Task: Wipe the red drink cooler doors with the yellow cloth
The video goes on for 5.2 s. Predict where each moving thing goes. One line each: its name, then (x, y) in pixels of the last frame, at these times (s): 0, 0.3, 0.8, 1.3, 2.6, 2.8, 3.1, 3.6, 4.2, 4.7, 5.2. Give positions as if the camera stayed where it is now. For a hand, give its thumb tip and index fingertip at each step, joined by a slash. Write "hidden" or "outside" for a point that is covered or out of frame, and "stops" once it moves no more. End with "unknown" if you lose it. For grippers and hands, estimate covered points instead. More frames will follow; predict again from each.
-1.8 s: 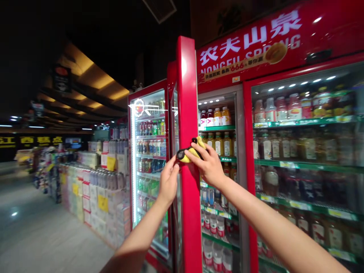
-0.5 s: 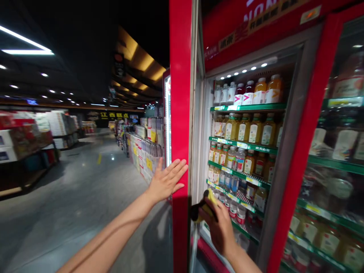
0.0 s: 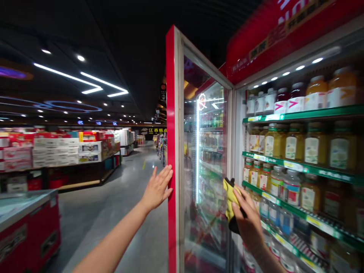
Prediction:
yellow and black cloth: (232, 203) (197, 157) (180, 127) (176, 112) (187, 94) (187, 96) (193, 99) (202, 100) (214, 99) (223, 102) (225, 99)
red-framed glass cooler door: (200, 182) (195, 173) (189, 157) (190, 156) (194, 148) (196, 147) (196, 147) (195, 145) (196, 145) (197, 141) (199, 138)
left hand: (170, 186)/(174, 172) (175, 166)/(175, 151) (170, 156)/(169, 143) (167, 143)/(169, 132) (171, 125)/(169, 114) (174, 118)/(173, 107) (179, 107)/(178, 96) (188, 105)/(187, 96) (193, 108)/(195, 102) (205, 111)/(197, 100) (204, 110)/(196, 99)
right hand: (235, 203)/(230, 190) (199, 156)/(197, 146) (179, 131)/(171, 124) (170, 114)/(164, 107) (178, 94)/(174, 85) (179, 96)/(173, 88) (186, 97)/(182, 88) (197, 98)/(193, 89) (211, 100)/(209, 91) (220, 101)/(219, 93) (222, 101)/(222, 92)

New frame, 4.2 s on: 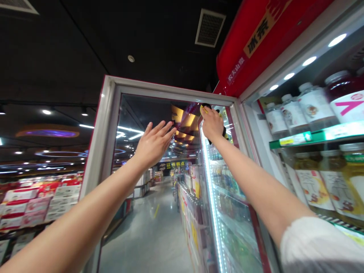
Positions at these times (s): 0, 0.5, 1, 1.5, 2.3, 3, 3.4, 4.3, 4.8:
yellow and black cloth: (210, 120) (229, 122) (232, 118) (233, 117) (239, 114) (250, 150) (238, 119) (213, 129) (209, 132)
red-framed glass cooler door: (182, 220) (185, 207) (189, 199) (192, 203) (187, 198) (193, 194) (179, 195) (176, 205) (177, 208)
left hand: (171, 139)/(176, 130) (194, 141)/(179, 126) (193, 140)/(177, 124) (194, 139)/(177, 124) (193, 141)/(190, 126) (196, 140)/(194, 121) (192, 142)/(190, 124) (191, 143)/(190, 127) (191, 144)/(187, 127)
right hand: (206, 122)/(200, 110) (223, 121)/(219, 111) (227, 120)/(223, 109) (229, 117)/(227, 108) (237, 118)/(229, 110) (245, 152)/(237, 143) (236, 123)/(232, 113) (209, 128)/(203, 121) (205, 132)/(196, 124)

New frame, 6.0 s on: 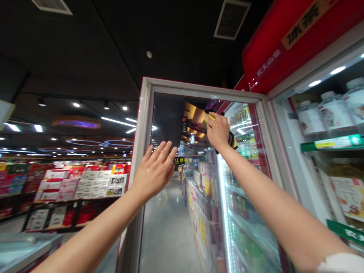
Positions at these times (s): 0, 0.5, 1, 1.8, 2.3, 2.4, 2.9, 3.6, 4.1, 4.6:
yellow and black cloth: (219, 129) (198, 123) (188, 127) (172, 131) (180, 137) (179, 143) (178, 159) (209, 140) (222, 151) (230, 141)
red-framed glass cooler door: (210, 214) (209, 219) (209, 219) (206, 226) (205, 235) (204, 239) (203, 244) (216, 228) (221, 223) (217, 213)
left hand: (171, 165)/(177, 149) (167, 170)/(172, 156) (165, 174)/(170, 159) (156, 180)/(165, 162) (154, 184)/(151, 160) (154, 188)/(151, 163) (154, 203)/(152, 178) (154, 198)/(158, 177) (193, 190)/(192, 168) (204, 158)/(206, 141)
right hand: (207, 125)/(200, 120) (186, 123)/(179, 117) (177, 128)/(167, 123) (162, 137)/(149, 133) (169, 143)/(157, 139) (168, 150)/(154, 145) (166, 161)/(150, 156) (195, 141)/(187, 130) (208, 148)/(201, 135) (218, 136)/(212, 126)

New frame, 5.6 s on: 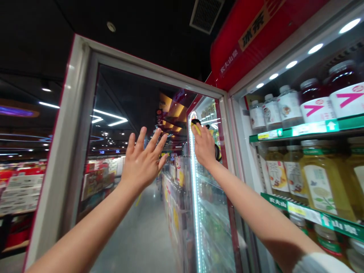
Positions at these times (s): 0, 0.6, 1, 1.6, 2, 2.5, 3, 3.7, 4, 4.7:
yellow and black cloth: (204, 138) (226, 138) (220, 141) (206, 138) (197, 149) (193, 147) (178, 146) (151, 160) (147, 153) (137, 143)
red-framed glass cooler door: (166, 201) (167, 203) (167, 204) (167, 213) (168, 211) (172, 218) (173, 221) (172, 227) stops
left hand: (166, 155)/(168, 134) (168, 155)/(170, 134) (167, 155)/(170, 133) (165, 156)/(167, 137) (163, 156)/(160, 135) (130, 167)/(142, 152) (120, 167)/(131, 148) (102, 180)/(110, 156) (99, 188)/(103, 161) (93, 198)/(87, 174)
right hand: (200, 136)/(194, 124) (221, 136)/(217, 125) (217, 137)/(210, 128) (199, 138)/(190, 130) (189, 149)/(179, 142) (183, 145)/(174, 136) (165, 145)/(156, 137) (131, 171)/(114, 169) (132, 164)/(115, 159) (117, 150)/(98, 146)

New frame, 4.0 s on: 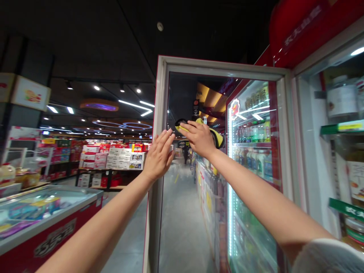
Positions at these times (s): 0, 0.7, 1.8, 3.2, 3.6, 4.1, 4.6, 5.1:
yellow and black cloth: (200, 133) (192, 124) (213, 146) (244, 137) (251, 143) (259, 136) (281, 146) (266, 145)
red-framed glass cooler door: (223, 190) (224, 190) (223, 190) (222, 185) (220, 182) (218, 175) (216, 171) (218, 177)
left hand: (173, 152)/(175, 134) (169, 158)/(168, 141) (171, 160)/(172, 142) (200, 154)/(210, 144) (204, 152)/(213, 141) (206, 149)/(212, 141) (207, 148)/(217, 138) (207, 150)/(212, 141)
right hand: (189, 140)/(178, 134) (179, 128)/(168, 124) (202, 149)/(189, 145) (238, 137)/(228, 131) (249, 141)/(239, 132) (255, 140)/(247, 127) (272, 146)/(268, 133) (257, 147)/(251, 135)

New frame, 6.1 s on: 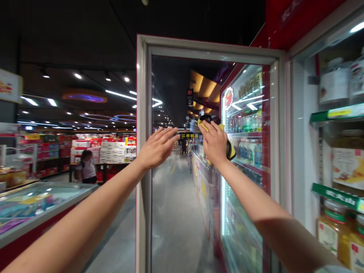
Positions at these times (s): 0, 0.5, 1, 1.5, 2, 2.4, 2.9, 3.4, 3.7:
yellow and black cloth: (216, 136) (197, 149) (188, 155) (182, 161) (197, 161) (225, 153) (247, 158) (254, 159) (268, 150)
red-framed glass cooler door: (212, 176) (214, 178) (211, 181) (208, 183) (200, 183) (194, 177) (194, 172) (199, 170) (201, 164)
left hand: (171, 147)/(181, 136) (167, 147)/(173, 131) (160, 145)/(165, 126) (152, 136)/(159, 120) (167, 138)/(171, 121) (179, 138)/(189, 125) (182, 145)/(191, 135) (181, 150)/(195, 142) (181, 152)/(196, 145)
right hand: (207, 139)/(199, 129) (183, 153)/(175, 148) (171, 162)/(163, 161) (160, 171)/(151, 170) (181, 162)/(173, 154) (215, 153)/(210, 139) (238, 154)/(240, 139) (248, 157)/(245, 141) (261, 154)/(257, 139)

